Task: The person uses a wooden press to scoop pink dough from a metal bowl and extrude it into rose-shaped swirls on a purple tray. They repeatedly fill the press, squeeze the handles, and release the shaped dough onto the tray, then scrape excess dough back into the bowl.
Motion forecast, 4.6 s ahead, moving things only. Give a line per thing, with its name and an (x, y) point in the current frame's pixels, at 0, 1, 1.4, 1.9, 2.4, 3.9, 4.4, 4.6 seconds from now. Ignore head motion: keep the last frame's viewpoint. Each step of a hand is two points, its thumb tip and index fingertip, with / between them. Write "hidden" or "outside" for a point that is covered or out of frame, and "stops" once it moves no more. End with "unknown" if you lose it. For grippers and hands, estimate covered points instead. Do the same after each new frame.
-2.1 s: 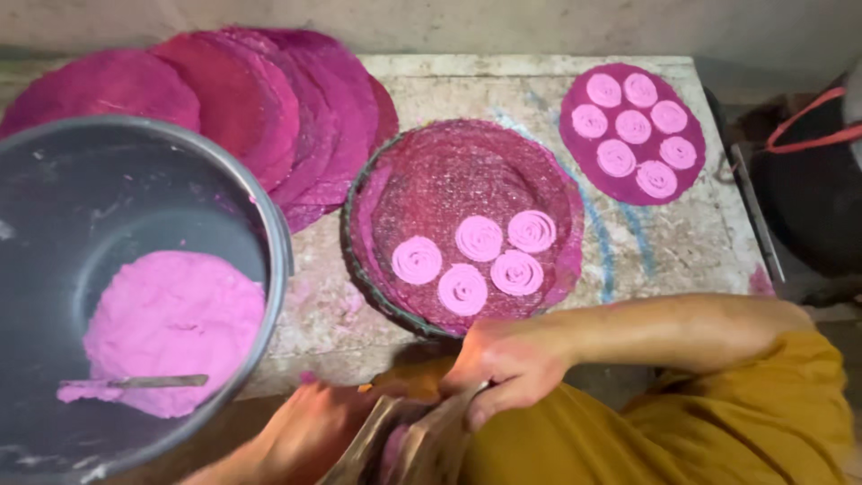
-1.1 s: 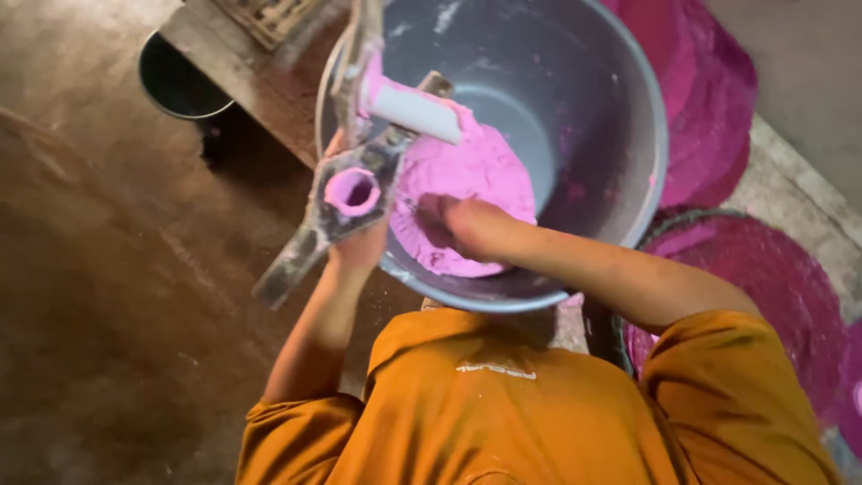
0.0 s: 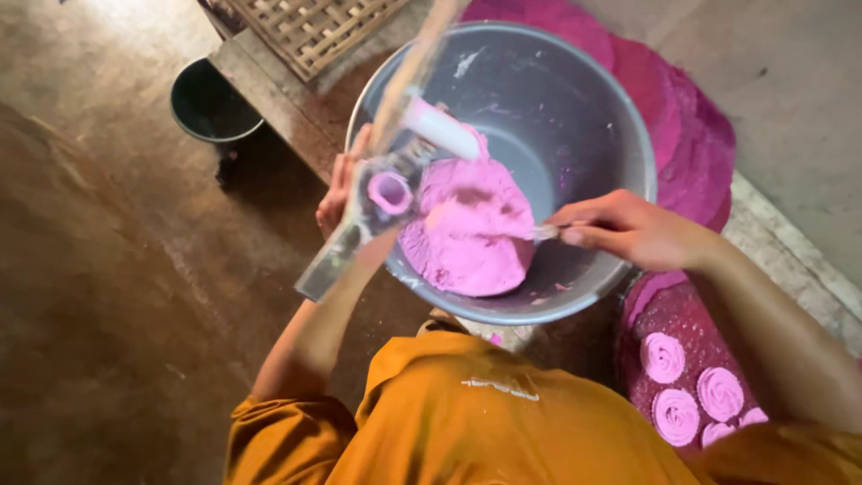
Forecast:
wooden dough press: (391, 168) (488, 227) (477, 203) (464, 193) (429, 157) (737, 412) (810, 397) outside
thin dough spatula: (525, 234) (541, 245) (542, 239) (540, 227) (505, 165) (446, 240) stops
left hand: (415, 180)/(391, 138) (496, 248)/(492, 189) (485, 236)/(475, 166) (467, 218)/(456, 163) (456, 165)/(444, 138) (691, 419)/(699, 382) (779, 424)/(789, 406) (729, 320)/(758, 271)
right hand: (562, 236)/(542, 228) (547, 272)/(548, 260) (555, 260)/(553, 246) (608, 255)/(589, 233) (547, 231)/(542, 185) outside outside/(820, 440) outside/(811, 456)

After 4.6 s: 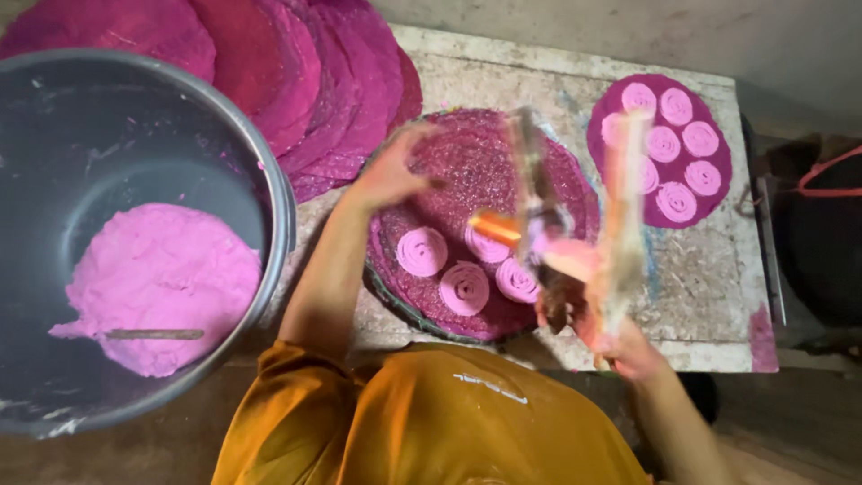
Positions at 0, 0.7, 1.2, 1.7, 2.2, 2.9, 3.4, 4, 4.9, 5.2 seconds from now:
wooden dough press: (576, 242) (494, 199) (452, 205) (435, 195) (433, 193) (429, 194) (467, 162) (491, 136) (522, 140) (582, 147)
round tray lined with purple mesh: (482, 222) (481, 202) (481, 212) stops
left hand: (439, 208)/(439, 144) (380, 189)/(359, 150) (354, 146)/(372, 140) (335, 126)/(358, 133) (325, 121)/(354, 127) (324, 125)/(355, 132) (356, 79)/(401, 82) (392, 57)/(434, 68) (440, 173)/(443, 171) (440, 216)/(433, 207)
right hand: (603, 346)/(556, 275) (565, 242)/(511, 244) (531, 229)/(525, 263) (504, 222)/(501, 250) (500, 222)/(501, 253) (498, 223)/(500, 263) (535, 201)/(530, 230) (561, 178)/(537, 185) (573, 183)/(539, 186) (614, 206)/(556, 190)

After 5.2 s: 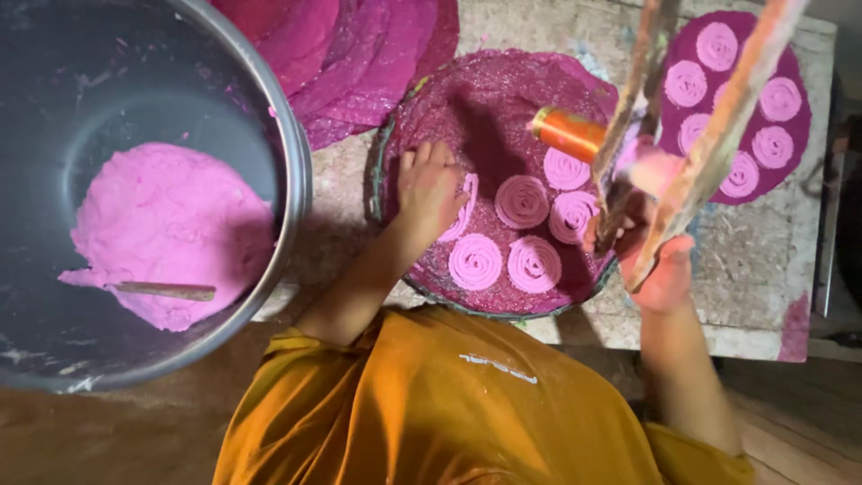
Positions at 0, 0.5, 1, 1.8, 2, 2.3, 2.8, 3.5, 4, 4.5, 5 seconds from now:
wooden dough press: (667, 155) (733, 234) (716, 239) (628, 218) (479, 239) (470, 201) (442, 209) (481, 201) (458, 206) (429, 200) (529, 179)
left hand: (465, 194)/(459, 183) (420, 187)/(419, 186) (408, 220)/(409, 207) (254, 272)/(263, 194) (358, 172)/(440, 132) (345, 126)/(379, 138) (302, 125)/(346, 139) (341, 117)/(386, 129) (325, 118)/(372, 131) (294, 104)/(342, 120) (415, 79)/(475, 87)
right hand: (694, 246)/(616, 197) (737, 328)/(665, 266) (721, 333)/(656, 268) (651, 298)/(593, 253) (559, 270)/(525, 284) (531, 236)/(528, 253) (508, 240)/(502, 239) (544, 233)/(550, 258) (533, 240)/(538, 271) (502, 236)/(505, 257) (594, 234)/(580, 238)

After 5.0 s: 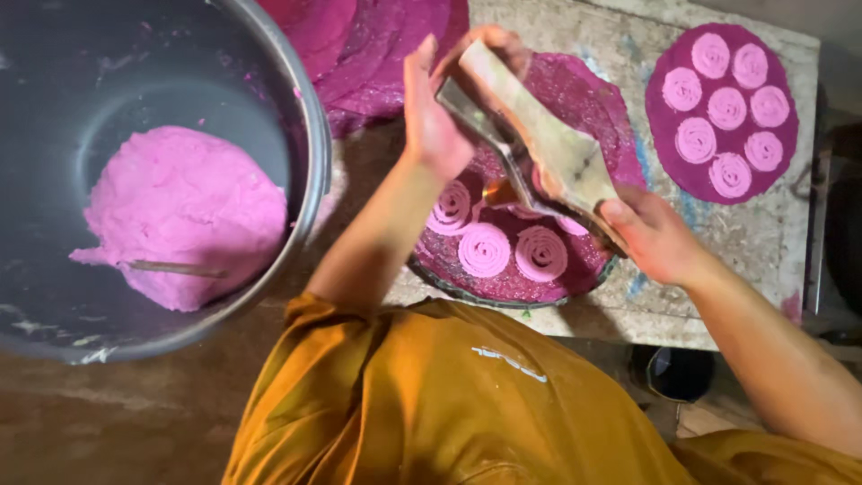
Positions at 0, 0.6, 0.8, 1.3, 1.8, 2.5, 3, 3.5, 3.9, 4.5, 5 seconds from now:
wooden dough press: (539, 151) (598, 127) (620, 154) (675, 207) (678, 214) (698, 192) (683, 202) (571, 175) (511, 167) (493, 161) (498, 149)
round tray lined with purple mesh: (517, 175) (517, 175) (517, 175) (517, 175) (517, 175) (517, 175) (499, 177) (502, 166) (501, 186) stops
left hand: (429, 53)/(488, 60) (496, 179)/(500, 160) (475, 160)/(478, 149) (442, 174)/(446, 165) (389, 182)/(397, 170) (424, 203)/(445, 168) (396, 149)/(383, 115) (389, 173)/(366, 126) (408, 75)/(445, 104) (389, 75)/(426, 105) (395, 45)/(437, 80)
right hand: (603, 204)/(588, 214) (646, 199)/(607, 203) (657, 227)/(603, 220) (673, 284)/(612, 257) (679, 292)/(621, 265) (688, 273)/(630, 237) (684, 274)/(623, 247) (616, 233)/(567, 245) (562, 198)/(558, 233) (545, 196)/(538, 201) (556, 185)/(550, 204)

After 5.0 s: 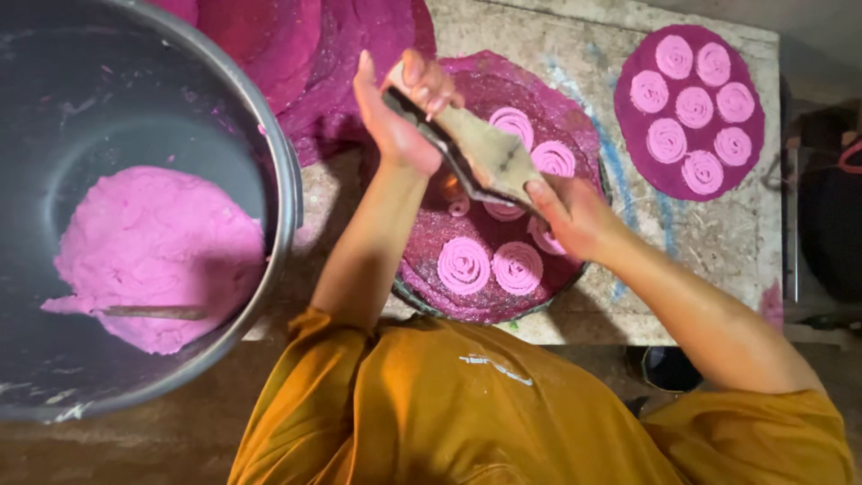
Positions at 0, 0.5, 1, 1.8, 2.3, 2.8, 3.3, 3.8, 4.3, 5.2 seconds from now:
wooden dough press: (478, 151) (488, 139) (505, 131) (562, 149) (635, 146) (649, 194) (652, 217) (648, 218) (658, 220) (328, 461)
left hand: (367, 56)/(411, 88) (374, 46)/(415, 77) (403, 44)/(438, 71) (480, 70)/(515, 82) (542, 208)/(542, 202) (498, 165)/(504, 155) (467, 163)/(471, 151) (458, 174)/(460, 166) (426, 183)/(440, 175) (356, 445)/(377, 402)
right hand: (539, 183)/(536, 202) (543, 173)/(542, 188) (559, 162)/(559, 173) (623, 196)/(623, 223) (678, 210)/(649, 230) (670, 268)/(621, 271) (664, 286)/(608, 284) (657, 289)/(604, 287) (657, 289)/(607, 287) (415, 447)/(402, 403)

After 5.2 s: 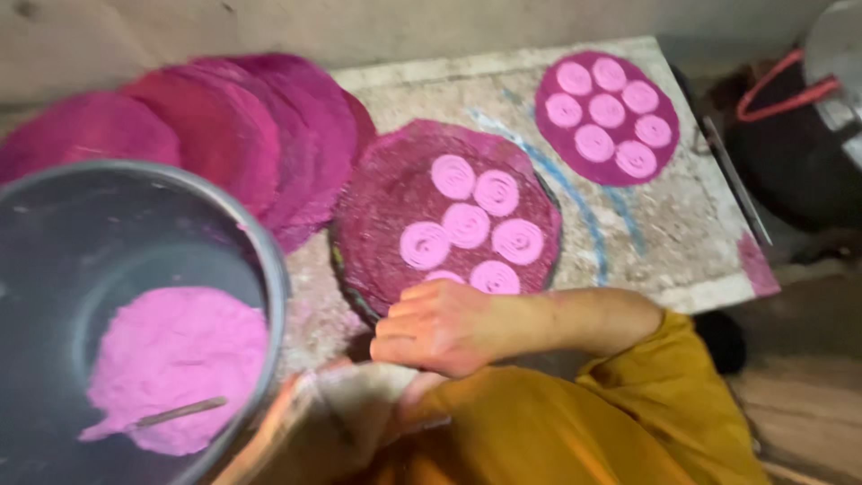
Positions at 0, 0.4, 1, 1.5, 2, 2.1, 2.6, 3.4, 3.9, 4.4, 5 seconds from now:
wooden dough press: (337, 424) outside outside outside outside outside outside (73, 388) (20, 422) (4, 430) outside
thin dough spatula: (159, 418) (159, 418) (149, 379) (142, 349) (150, 353) (152, 354) (165, 361) (121, 391) (110, 394) (28, 405) (20, 379)
left hand: (362, 417)/(376, 383) outside/(321, 464) outside (13, 434)/outside outside outside (0, 435)/outside (127, 392)/(64, 356) (65, 419)/outside (42, 422)/outside outside
right hand: (403, 390)/(381, 351) outside/(356, 451) outside (135, 345)/(159, 332) (83, 344)/(77, 340) (90, 360)/(88, 356) (158, 353)/(164, 346) (181, 377)/(141, 380) (155, 397)/(127, 392) (134, 383)/(89, 382) (108, 372)/(60, 364)

